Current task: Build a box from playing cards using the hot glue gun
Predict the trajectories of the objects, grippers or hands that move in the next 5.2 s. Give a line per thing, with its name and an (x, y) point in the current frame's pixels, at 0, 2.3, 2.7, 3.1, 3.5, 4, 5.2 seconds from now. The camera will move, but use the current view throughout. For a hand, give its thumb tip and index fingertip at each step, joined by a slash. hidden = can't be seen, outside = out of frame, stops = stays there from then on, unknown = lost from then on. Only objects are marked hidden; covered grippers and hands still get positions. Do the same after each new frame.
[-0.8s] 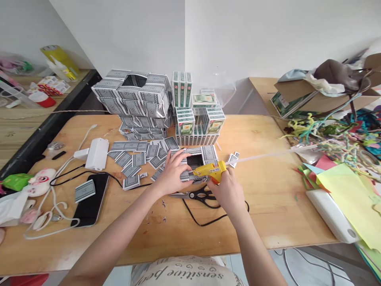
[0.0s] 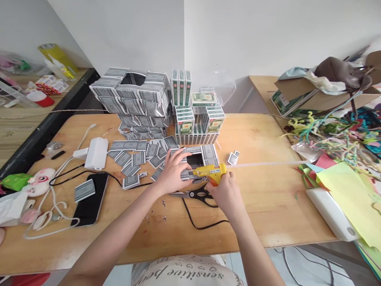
yellow hot glue gun: (212, 172) hidden (248, 178) (249, 181) stops
left hand: (192, 179)/(190, 173) (185, 180)/(189, 171) (183, 181)/(190, 173) (184, 181)/(189, 176) (187, 184)/(185, 181) (189, 185)/(184, 178) (188, 183)/(187, 181)

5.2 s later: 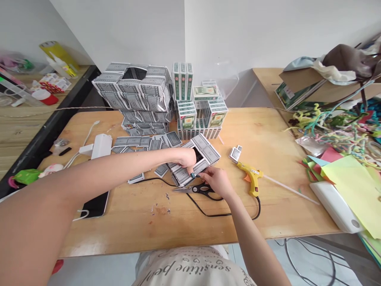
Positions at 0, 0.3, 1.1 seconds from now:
flat playing-card box with rectangular opening: (194, 160) (194, 159) (185, 163)
left hand: (191, 177)/(190, 174) (191, 177)/(188, 171) (202, 179)/(194, 175)
right hand: (199, 174)/(204, 180) (200, 174)/(203, 180) (210, 183)/(203, 162)

